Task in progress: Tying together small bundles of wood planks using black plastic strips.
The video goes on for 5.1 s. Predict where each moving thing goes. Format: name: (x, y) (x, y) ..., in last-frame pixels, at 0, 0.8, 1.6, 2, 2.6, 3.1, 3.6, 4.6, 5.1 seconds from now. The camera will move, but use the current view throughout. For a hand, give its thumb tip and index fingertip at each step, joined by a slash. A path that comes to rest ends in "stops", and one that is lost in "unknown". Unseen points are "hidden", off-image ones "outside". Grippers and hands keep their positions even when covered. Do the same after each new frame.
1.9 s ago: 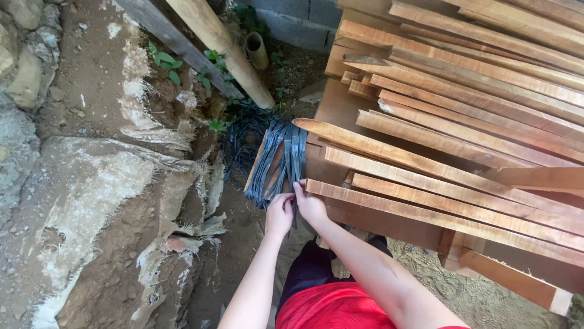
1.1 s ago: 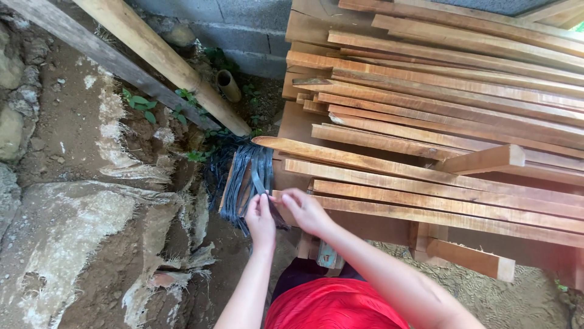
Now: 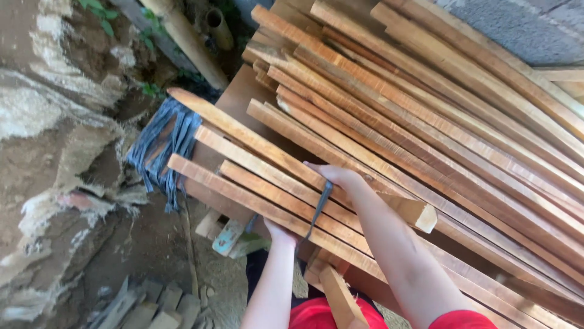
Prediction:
black plastic strip: (318, 208) (310, 216) (317, 220) (294, 236) (327, 217) (329, 214) (360, 189) (329, 188) (344, 164)
left hand: (263, 205)/(284, 192) (282, 222)/(291, 222) (294, 243)/(297, 247) (301, 241)/(306, 245) (330, 234)/(330, 220) (330, 231)/(330, 216) (315, 222)/(319, 212) (333, 221)/(336, 215) (341, 167)/(340, 168)
right hand: (305, 162)/(316, 170) (323, 201)/(319, 193) (341, 187)/(334, 184) (343, 191)/(336, 192) (315, 221)/(313, 220) (317, 217)/(313, 215) (379, 162)/(361, 173) (341, 175)/(335, 172) (336, 175)/(332, 176)

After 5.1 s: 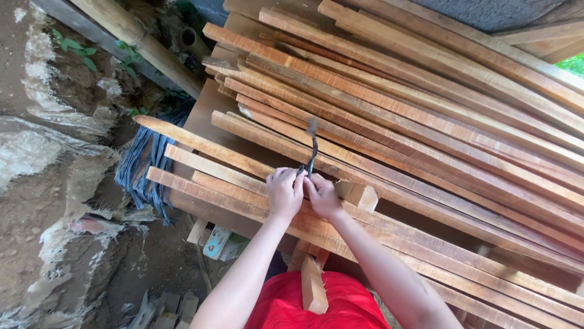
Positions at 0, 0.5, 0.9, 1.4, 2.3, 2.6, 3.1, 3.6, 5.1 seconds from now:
black plastic strip: (308, 169) (308, 162) (305, 176) (299, 197) (296, 204) (296, 207) (299, 197) (303, 173) (306, 177)
small bundle of wood planks: (354, 234) (353, 230) (355, 234) (337, 236) (332, 236) (331, 236) (333, 228) (337, 226) (352, 231)
left hand: (302, 173)/(303, 174) (304, 166)/(302, 160) (288, 175)/(286, 173) (251, 212)/(265, 208) (267, 212)/(277, 212) (274, 211)/(287, 210) (267, 216)/(251, 207) (302, 184)/(299, 181) (305, 176)/(303, 180)
right hand: (305, 180)/(302, 182) (302, 180)/(297, 172) (304, 174)/(307, 180) (299, 174)/(300, 179) (296, 175)/(299, 181) (298, 175)/(301, 181) (298, 169)/(299, 176) (305, 168)/(297, 169) (308, 172)/(306, 179)

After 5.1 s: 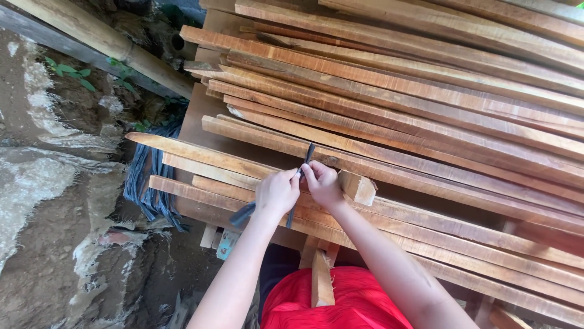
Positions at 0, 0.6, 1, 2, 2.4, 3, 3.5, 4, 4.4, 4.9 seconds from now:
black plastic strip: (300, 174) (296, 175) (292, 174) (298, 176) (297, 184) (299, 180) (295, 187) (295, 184) (294, 188) (300, 193)
small bundle of wood planks: (354, 222) (354, 222) (354, 222) (354, 222) (354, 222) (355, 229) (354, 228) (350, 222) (354, 229) (365, 232)
left hand: (298, 174)/(298, 177) (299, 176)/(296, 170) (292, 173)/(290, 172) (299, 178)/(290, 186) (287, 197)/(286, 208) (296, 188)/(294, 198) (290, 194)/(285, 200) (287, 182)/(284, 184) (282, 187)/(281, 193) (292, 210)/(290, 222)
right hand: (302, 167)/(301, 175) (301, 167)/(300, 172) (296, 172)/(301, 167) (309, 158)/(302, 161) (304, 157)/(301, 162) (302, 168)/(308, 174) (298, 172)/(301, 182) (297, 170)/(297, 179) (300, 166)/(298, 175) (301, 164)/(299, 172)

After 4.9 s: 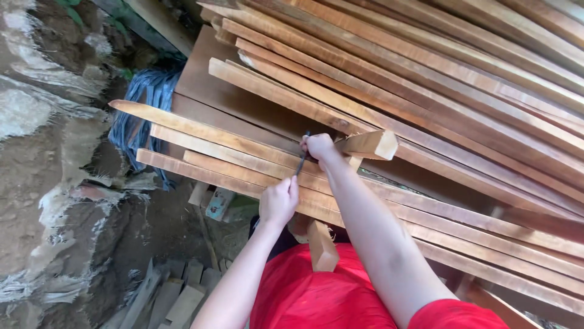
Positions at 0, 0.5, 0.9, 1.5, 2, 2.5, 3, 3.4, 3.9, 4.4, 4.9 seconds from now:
left hand: (294, 179)/(290, 191) (289, 172)/(284, 175) (281, 167)/(276, 176) (297, 157)/(290, 165) (297, 168)/(293, 171) (297, 169)/(291, 174) (295, 171)/(291, 179) (296, 170)/(290, 178) (296, 174)/(290, 182) (297, 176)/(291, 183) (300, 174)/(294, 179)

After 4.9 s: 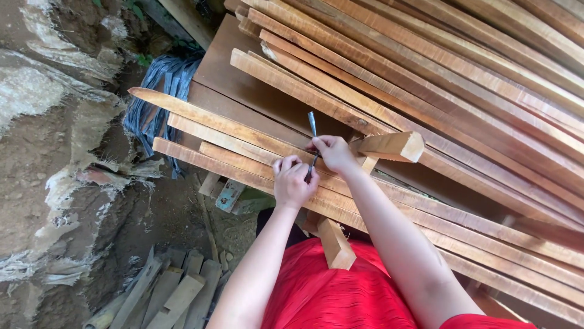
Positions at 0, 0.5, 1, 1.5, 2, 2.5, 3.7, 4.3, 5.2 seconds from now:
black plastic strip: (313, 163) (312, 164) (315, 159) (314, 162) (312, 179) (309, 185) (315, 142) (310, 146) (314, 147)
small bundle of wood planks: (374, 208) (371, 211) (372, 202) (373, 201) (369, 207) (368, 213) (377, 194) (375, 200) (375, 200)
left hand: (313, 169)/(306, 175) (312, 168)/(305, 174) (314, 169)/(309, 175) (308, 161)/(307, 164) (308, 203)/(311, 217) (300, 212)/(302, 229) (313, 139)/(309, 144) (309, 140)/(305, 145) (315, 141)/(308, 143)
right hand: (314, 139)/(310, 146) (312, 131)/(307, 139) (310, 133)/(308, 138) (312, 130)/(309, 135) (317, 128)/(315, 134) (315, 131)/(314, 132) (315, 134)/(314, 141) (315, 138)/(317, 137) (312, 150)/(315, 148)

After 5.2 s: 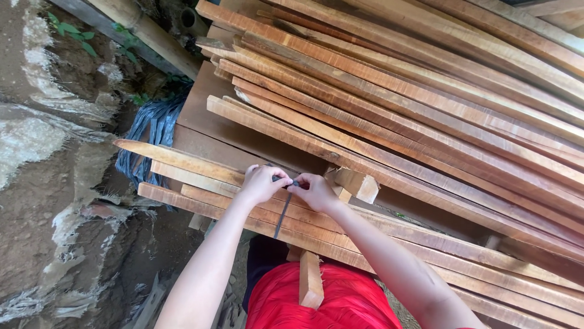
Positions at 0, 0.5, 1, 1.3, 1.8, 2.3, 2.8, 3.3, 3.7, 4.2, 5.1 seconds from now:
right hand: (289, 190)/(294, 185) (296, 191)/(304, 191) (298, 216)/(306, 216) (291, 189)/(294, 182) (297, 169)/(293, 175) (301, 156)/(299, 164) (294, 171)/(290, 172) (297, 169)/(294, 176) (301, 161)/(298, 169) (300, 155)/(298, 164) (304, 169)/(299, 172)

